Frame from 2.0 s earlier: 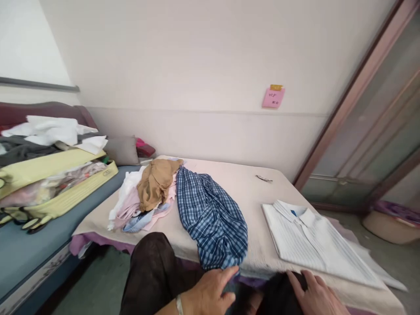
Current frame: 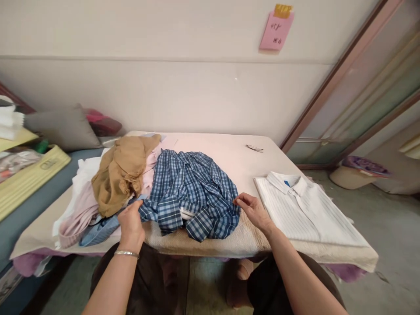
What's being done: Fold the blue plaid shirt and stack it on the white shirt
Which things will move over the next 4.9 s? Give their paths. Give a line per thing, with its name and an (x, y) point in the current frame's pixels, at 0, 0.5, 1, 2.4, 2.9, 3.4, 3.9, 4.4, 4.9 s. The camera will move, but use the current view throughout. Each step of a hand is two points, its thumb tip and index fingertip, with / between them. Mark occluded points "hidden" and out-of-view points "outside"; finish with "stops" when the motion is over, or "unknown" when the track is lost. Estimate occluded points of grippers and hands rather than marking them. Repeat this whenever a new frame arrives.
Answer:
blue plaid shirt: (190, 191) (197, 185) (204, 185) (221, 143) (214, 218) (231, 84) (210, 171) (214, 177) (212, 178)
right hand: (237, 200)/(237, 205) (255, 196)/(257, 200) (237, 201)/(234, 203) outside (340, 64)/(323, 75) outside (270, 195)/(264, 198) (254, 216)/(243, 212) (254, 222)/(243, 220)

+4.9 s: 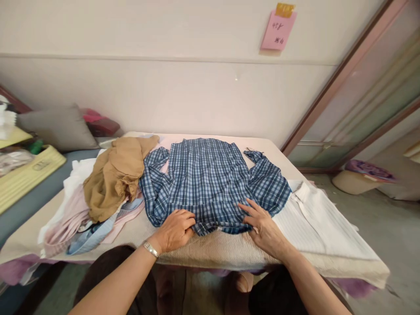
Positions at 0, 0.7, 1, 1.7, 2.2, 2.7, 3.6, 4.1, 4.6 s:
blue plaid shirt: (210, 182) (209, 186) (207, 185) (205, 182) (207, 182) (207, 186) (193, 167) (208, 177) (208, 174)
left hand: (189, 228)/(196, 227) (169, 177)/(167, 179) (173, 163)/(173, 163) (176, 156)/(173, 154) (190, 165)/(188, 160) (170, 208)/(165, 218) (162, 214)/(171, 217) unknown
right hand: (254, 230)/(242, 228) (222, 213)/(223, 198) (223, 213)/(223, 197) (225, 216)/(224, 198) (224, 212)/(224, 197) (223, 211)/(224, 198) (146, 156)/(148, 157) (201, 150)/(205, 150) (179, 163)/(183, 164)

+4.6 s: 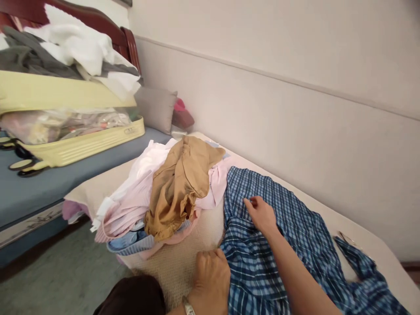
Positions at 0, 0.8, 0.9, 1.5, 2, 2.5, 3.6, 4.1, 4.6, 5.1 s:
blue plaid shirt: (285, 245) (291, 247) (289, 244) (296, 261) (298, 290) (306, 304) (308, 304) (305, 300) (308, 299) (298, 298)
left hand: (216, 263)/(217, 261) (237, 284)/(239, 286) (237, 287)/(239, 289) outside/(241, 305) (225, 308)/(239, 301) outside/(244, 308) outside outside (238, 299)/(248, 303) (251, 313)/outside
right hand: (246, 200)/(249, 202) (253, 193)/(256, 194) (256, 194)/(262, 192) (272, 200)/(277, 201) (296, 253)/(302, 254) unknown

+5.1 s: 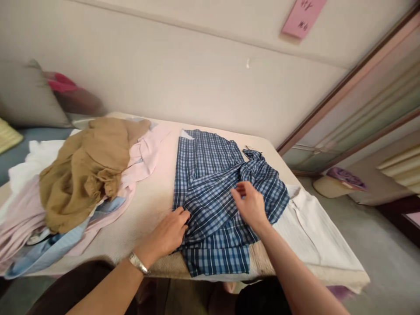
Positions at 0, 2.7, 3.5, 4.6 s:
blue plaid shirt: (217, 197) (202, 182) (208, 183) (210, 193)
left hand: (185, 224)/(188, 225) (177, 225)/(176, 217) (177, 227)/(177, 219) (184, 221)/(184, 207)

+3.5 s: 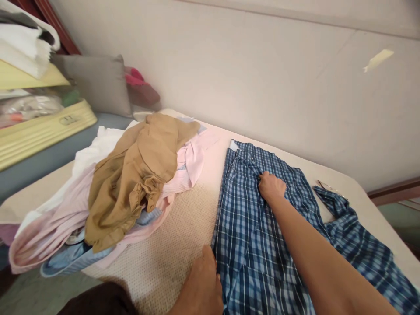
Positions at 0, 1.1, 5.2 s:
blue plaid shirt: (266, 227) (276, 255) (252, 225)
left hand: (213, 278)/(213, 262) (227, 281)/(228, 255) (269, 169)/(269, 159)
right hand: (262, 175)/(263, 177) (246, 211)/(250, 197) unknown

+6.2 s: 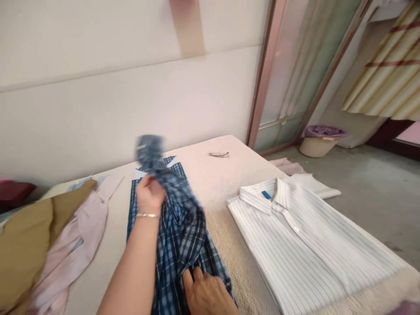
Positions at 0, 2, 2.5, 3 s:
blue plaid shirt: (174, 241) (167, 251) (175, 245) (167, 246)
right hand: (194, 282)/(188, 277) (226, 266)/(241, 278) (236, 270)/(243, 279) (229, 266)/(242, 268)

